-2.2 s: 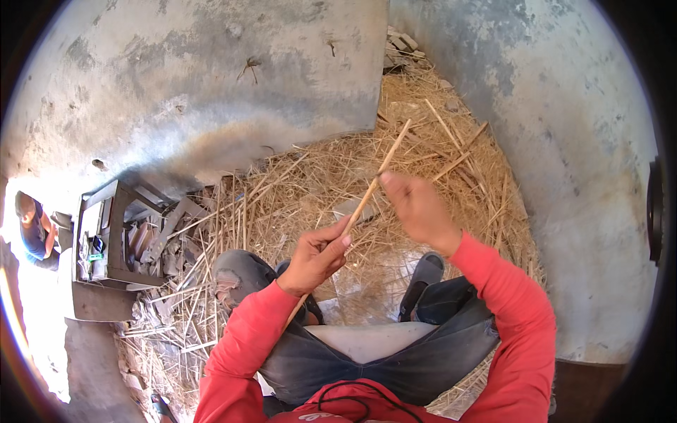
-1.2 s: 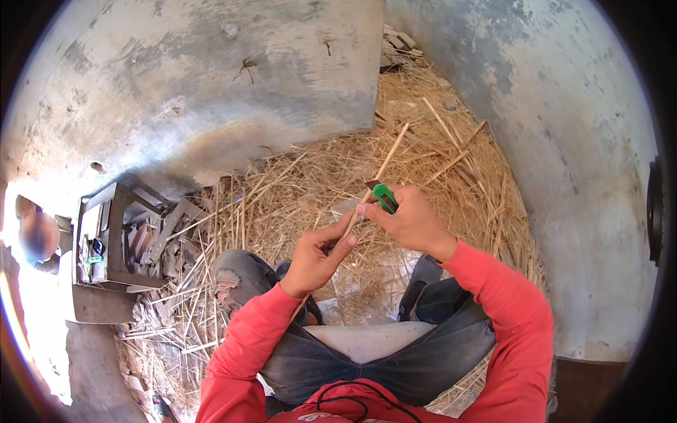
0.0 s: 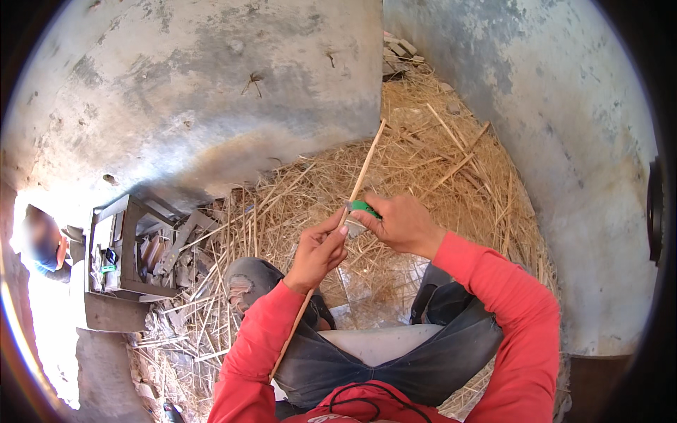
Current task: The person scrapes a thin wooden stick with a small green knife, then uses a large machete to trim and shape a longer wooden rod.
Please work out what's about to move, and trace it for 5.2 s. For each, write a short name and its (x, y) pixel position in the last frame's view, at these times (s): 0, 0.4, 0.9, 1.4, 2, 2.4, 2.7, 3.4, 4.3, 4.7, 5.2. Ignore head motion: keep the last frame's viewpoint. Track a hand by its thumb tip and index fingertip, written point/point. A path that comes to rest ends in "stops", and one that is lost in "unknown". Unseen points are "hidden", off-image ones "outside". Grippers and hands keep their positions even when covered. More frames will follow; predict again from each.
thin wooden stick: (334, 238) (341, 235) (349, 240) (356, 243) (348, 241) (357, 237) (360, 229) (349, 230) (354, 221) (378, 208) (371, 210)
small green utility knife: (365, 209) (407, 168) (407, 168) (429, 145) (437, 144) (410, 179) (418, 151) (387, 186) (416, 174) (430, 150) (383, 214)
left hand: (345, 229)/(351, 208) (345, 234)/(356, 215) (353, 238)/(365, 222) (357, 249)/(367, 230) (355, 247)/(355, 223) (362, 242)/(365, 222) (360, 243)/(368, 228) (353, 240)/(359, 223) (353, 235)/(363, 218) (364, 243)/(373, 227) (358, 248)/(363, 229)
right hand: (359, 209)/(366, 202) (400, 173)/(406, 175) (395, 167)/(403, 177) (416, 145)/(421, 153) (427, 144)/(423, 154) (385, 178)/(385, 187) (407, 164)/(405, 167) (376, 191)/(387, 190) (393, 177)/(394, 174) (416, 149)/(417, 156) (374, 218)/(383, 210)

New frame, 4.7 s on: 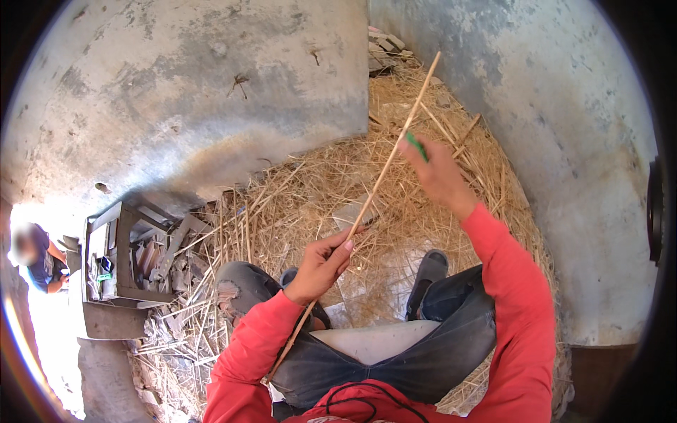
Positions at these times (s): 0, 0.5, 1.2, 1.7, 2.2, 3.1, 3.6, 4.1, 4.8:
thin wooden stick: (365, 207) (358, 210) (367, 222) (420, 238) (461, 225) (459, 146) (381, 211) (353, 240) (362, 225)
small green utility knife: (417, 147) (371, 214) (436, 144) (496, 164) (529, 157) (485, 157) (377, 217) (390, 224) (384, 197)
left hand: (351, 243)/(361, 227) (346, 249)/(351, 229) (350, 259)/(361, 243) (365, 307)/(381, 300) (365, 323)/(377, 314) (394, 239)/(407, 233) (393, 255)/(394, 243) (345, 258)/(349, 235) (369, 222)/(379, 221)
right hand: (402, 146)/(404, 153) (361, 218)/(371, 210) (423, 144)/(436, 162) (476, 143)/(471, 156) (525, 125)/(514, 135) (448, 154)/(447, 162) (382, 223)/(378, 213) (394, 216)/(389, 214) (378, 202)/(388, 200)

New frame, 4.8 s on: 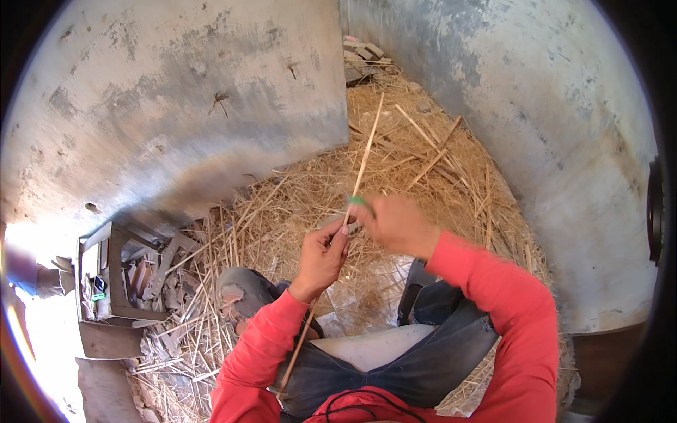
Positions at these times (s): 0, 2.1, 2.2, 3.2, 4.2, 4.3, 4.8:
thin wooden stick: (342, 233) (323, 236) (323, 236) (323, 236) (319, 239) (318, 239) (320, 244)
small green utility knife: (361, 204) (378, 169) (377, 169) (367, 173) (346, 189) (341, 203) (349, 185)
left hand: (348, 229)/(358, 228) (322, 244)/(336, 236) (323, 244)/(335, 236) (326, 244)/(333, 229) stops
right hand: (355, 209)/(366, 207) (353, 181)/(369, 173) (353, 182)/(365, 171) (356, 180)/(357, 171) (341, 201)/(355, 196) (340, 207)/(353, 206) (342, 190)/(349, 193)

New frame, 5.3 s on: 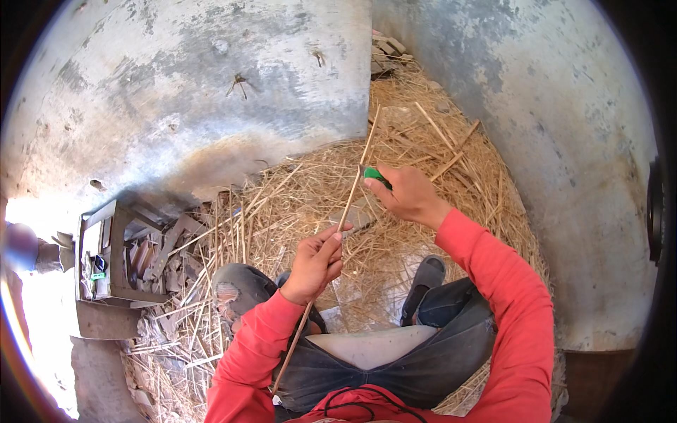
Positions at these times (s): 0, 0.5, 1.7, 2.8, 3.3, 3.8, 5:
thin wooden stick: (337, 235) (338, 236) (338, 251) (332, 246) (346, 243) (329, 244) (323, 249)
small green utility knife: (377, 177) (377, 174) (426, 152) (418, 137) (387, 182) (358, 213) (354, 209)
left hand: (339, 236)/(351, 227) (342, 240)/(351, 229) (338, 259)/(347, 246) (324, 256)/(343, 248) (349, 248)/(353, 223) (337, 229)/(350, 212) (328, 230)/(343, 213)
right hand: (368, 184)/(377, 184) (370, 179)/(382, 183) (421, 156)/(431, 175) (402, 148)/(414, 149) (366, 187)/(379, 200) (350, 222)/(369, 217) (345, 217)/(359, 208)

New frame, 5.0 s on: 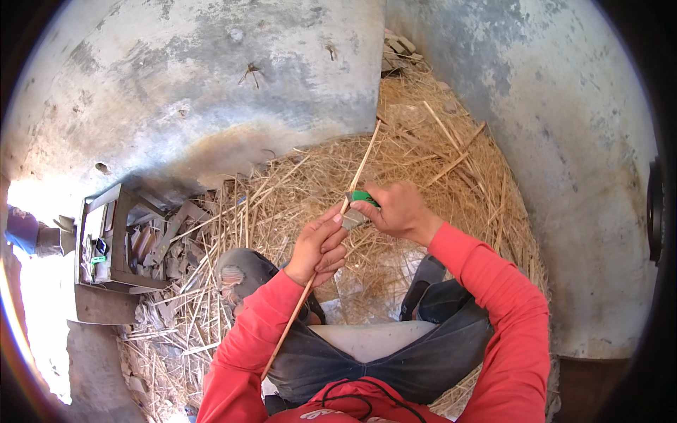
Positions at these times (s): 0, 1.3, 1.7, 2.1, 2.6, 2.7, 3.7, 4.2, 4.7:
thin wooden stick: (332, 235) (349, 256) (332, 229) (340, 243) (338, 235) (343, 237) (341, 240) (342, 239) (346, 244)
small green utility knife: (364, 198) hidden (384, 188) (406, 155) (382, 194) (374, 198) (372, 213) (386, 181) (412, 150)
left hand: (338, 216)/(353, 200) (339, 247)/(349, 229) (337, 227)/(345, 203) (342, 241)/(351, 218) (340, 243)/(348, 219) (341, 243)/(350, 219) (338, 241)/(354, 225) (339, 241)/(355, 226) (343, 252)/(359, 233)
right hand: (356, 205)/(369, 198) (438, 124)/(438, 136) (378, 188)/(388, 195) (388, 164)/(394, 170) (379, 190)/(385, 193) (373, 190)/(381, 199) (368, 208)/(374, 206) (375, 193)/(387, 203) (405, 163)/(408, 175)

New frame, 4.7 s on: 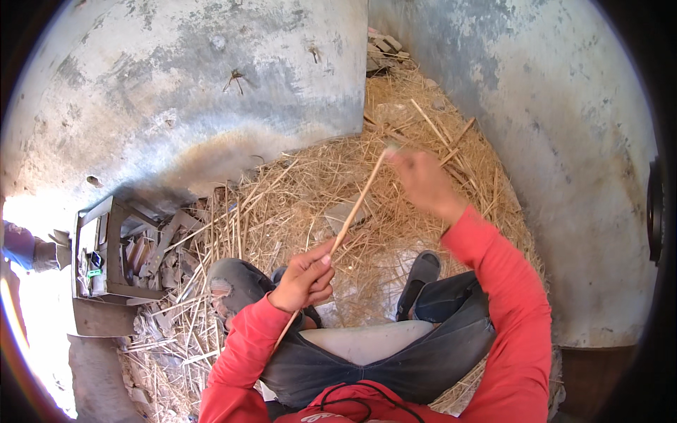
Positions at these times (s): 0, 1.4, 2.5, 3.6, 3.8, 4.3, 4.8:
thin wooden stick: (332, 250) (338, 248) (319, 267) (320, 255) stops
small green utility knife: (395, 151) (403, 169) (363, 196) (349, 231) (376, 174) (352, 237) (354, 211)
left hand: (329, 258)/(345, 238) (339, 256)/(345, 229) (332, 256)/(334, 231) (323, 247)/(337, 228) (323, 246)/(339, 227) (321, 245)/(334, 222) (318, 243)/(334, 222)
right hand: (387, 165)/(392, 176) (372, 179)/(373, 180) (356, 202)/(362, 200) (341, 229)/(352, 226) (355, 196)/(366, 202) (347, 227)/(356, 223) (341, 224)/(350, 228)

